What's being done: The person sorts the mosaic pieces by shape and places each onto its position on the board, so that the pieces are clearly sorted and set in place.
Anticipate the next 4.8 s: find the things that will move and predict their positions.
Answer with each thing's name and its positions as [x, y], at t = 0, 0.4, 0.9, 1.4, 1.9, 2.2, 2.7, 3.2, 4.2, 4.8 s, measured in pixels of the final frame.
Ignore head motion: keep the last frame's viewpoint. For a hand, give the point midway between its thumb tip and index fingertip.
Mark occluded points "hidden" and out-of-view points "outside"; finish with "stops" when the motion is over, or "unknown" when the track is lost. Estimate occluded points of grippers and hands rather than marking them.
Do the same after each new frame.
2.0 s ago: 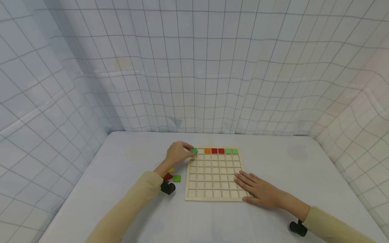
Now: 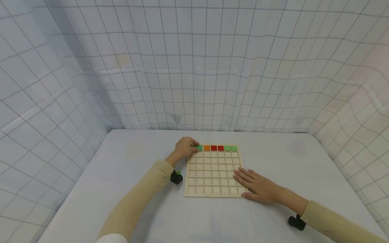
left hand: [194, 147] [194, 147] [195, 147] [195, 145] [190, 146] [185, 147] [176, 153] [173, 162] [170, 173] [171, 175]

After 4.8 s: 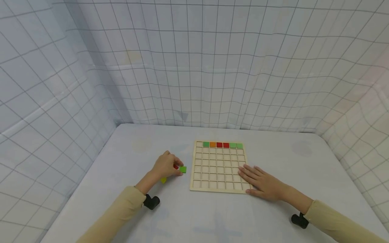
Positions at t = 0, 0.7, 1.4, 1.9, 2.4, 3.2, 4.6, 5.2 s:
lime green square tile: [183, 169] [183, 169] [187, 161] [189, 156] [192, 151] [195, 145] [199, 144] [200, 144]
left hand: [177, 170] [177, 170] [181, 162] [183, 157] [186, 151] [190, 145] [193, 143] [194, 144]

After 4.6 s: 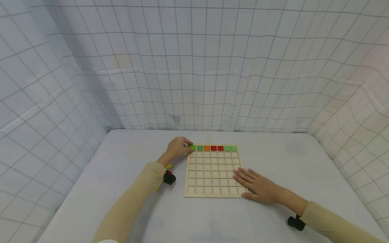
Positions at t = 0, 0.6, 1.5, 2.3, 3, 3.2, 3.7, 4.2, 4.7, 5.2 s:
left hand: [187, 147] [187, 148] [188, 148] [181, 146] [169, 153] [166, 155] [163, 161] [162, 165] [166, 165] [165, 165]

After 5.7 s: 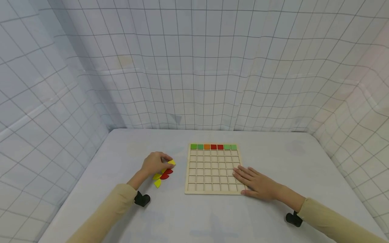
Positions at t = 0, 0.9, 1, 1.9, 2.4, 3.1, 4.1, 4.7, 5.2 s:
yellow quarter-circle tile: [171, 163] [185, 155] [189, 155] [208, 153] [216, 152] [226, 151] [234, 151] stops
left hand: [167, 163] [181, 156] [184, 156] [202, 153] [212, 153] [221, 152] [228, 150] stops

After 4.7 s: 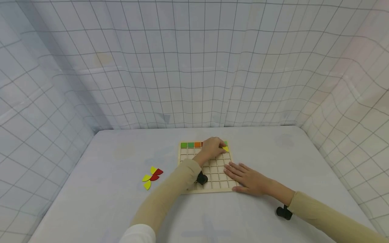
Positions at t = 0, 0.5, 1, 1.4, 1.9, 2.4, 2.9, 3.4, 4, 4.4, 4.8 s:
left hand: [220, 148] [220, 148] [221, 148] [220, 148] [220, 148] [210, 143] [199, 143] [186, 147] [171, 154] [162, 160] [155, 167]

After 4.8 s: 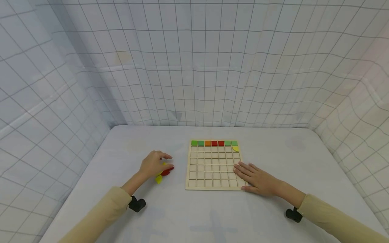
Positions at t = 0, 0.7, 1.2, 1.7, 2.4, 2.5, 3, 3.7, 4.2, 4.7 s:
red quarter-circle tile: [170, 169] [170, 167] [173, 166] [173, 166] [175, 165] [175, 166] [174, 166] [175, 165] [180, 163] [191, 160]
left hand: [167, 162] [164, 167] [167, 167] [168, 166] [169, 166] [169, 166] [169, 167] [169, 166] [175, 164] [186, 162]

